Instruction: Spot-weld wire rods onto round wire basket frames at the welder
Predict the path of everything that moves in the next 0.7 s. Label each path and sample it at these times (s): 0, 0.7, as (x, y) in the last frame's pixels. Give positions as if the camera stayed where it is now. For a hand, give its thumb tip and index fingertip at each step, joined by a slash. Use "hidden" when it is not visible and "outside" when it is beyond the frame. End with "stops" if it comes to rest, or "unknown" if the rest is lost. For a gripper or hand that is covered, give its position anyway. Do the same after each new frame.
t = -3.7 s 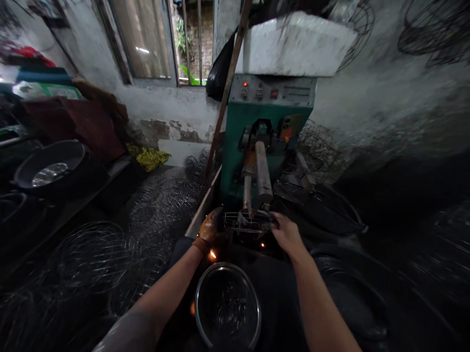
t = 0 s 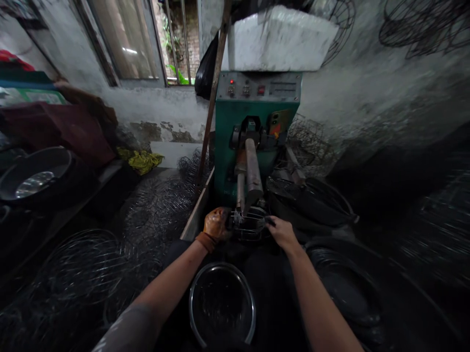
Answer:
round wire basket frame: (247, 222) (234, 222)
left hand: (232, 230)/(230, 211) (223, 224)/(218, 214)
right hand: (266, 223)/(260, 219) (255, 217)/(249, 214)

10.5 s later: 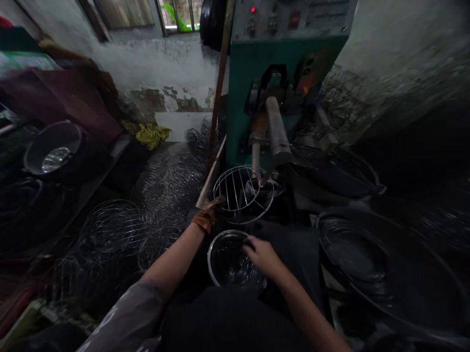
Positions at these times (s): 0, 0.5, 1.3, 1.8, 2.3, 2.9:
round wire basket frame: hidden (239, 192) (244, 191) (246, 194) (250, 195) (245, 189)
small bent wire rod: hidden hidden (235, 285) (242, 303) (231, 302) (258, 220)
right hand: (242, 247)/(239, 245) (236, 279)/(226, 274) (240, 309)/(228, 302) (251, 323)/(242, 325) (238, 333)/(226, 325) (259, 213)/(259, 216)

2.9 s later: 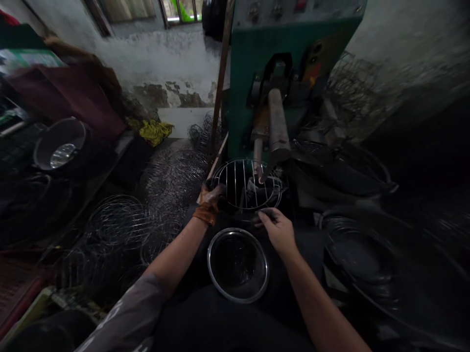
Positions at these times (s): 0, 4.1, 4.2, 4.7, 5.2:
round wire basket frame: (246, 186) (247, 175) stops
small bent wire rod: hidden (234, 260) (248, 238) (261, 207) (264, 197)
left hand: (225, 184)/(216, 178) (227, 173)/(220, 170) (227, 173)/(219, 170) (229, 177)/(220, 173) (230, 173)/(221, 172)
right hand: (259, 211)/(259, 214) (238, 263)/(233, 259) (243, 241)/(242, 242) (256, 200)/(258, 205) (258, 192)/(262, 197)

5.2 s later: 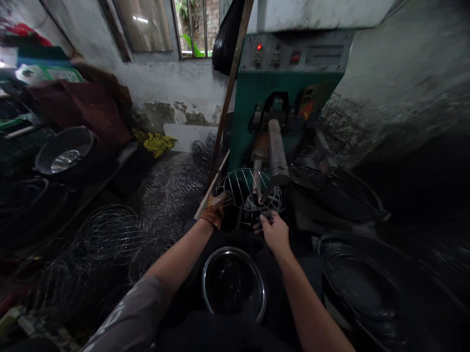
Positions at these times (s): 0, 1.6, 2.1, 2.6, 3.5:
small bent wire rod: hidden hidden hidden (240, 258) (259, 226)
left hand: (230, 190)/(221, 188) (227, 186)/(224, 186) (230, 193)/(226, 195) (231, 197)/(225, 195) (236, 199)/(227, 197)
right hand: (258, 212)/(261, 217) (233, 282)/(230, 272) (232, 276)/(229, 266) (234, 260)/(236, 260) (254, 221)/(258, 226)

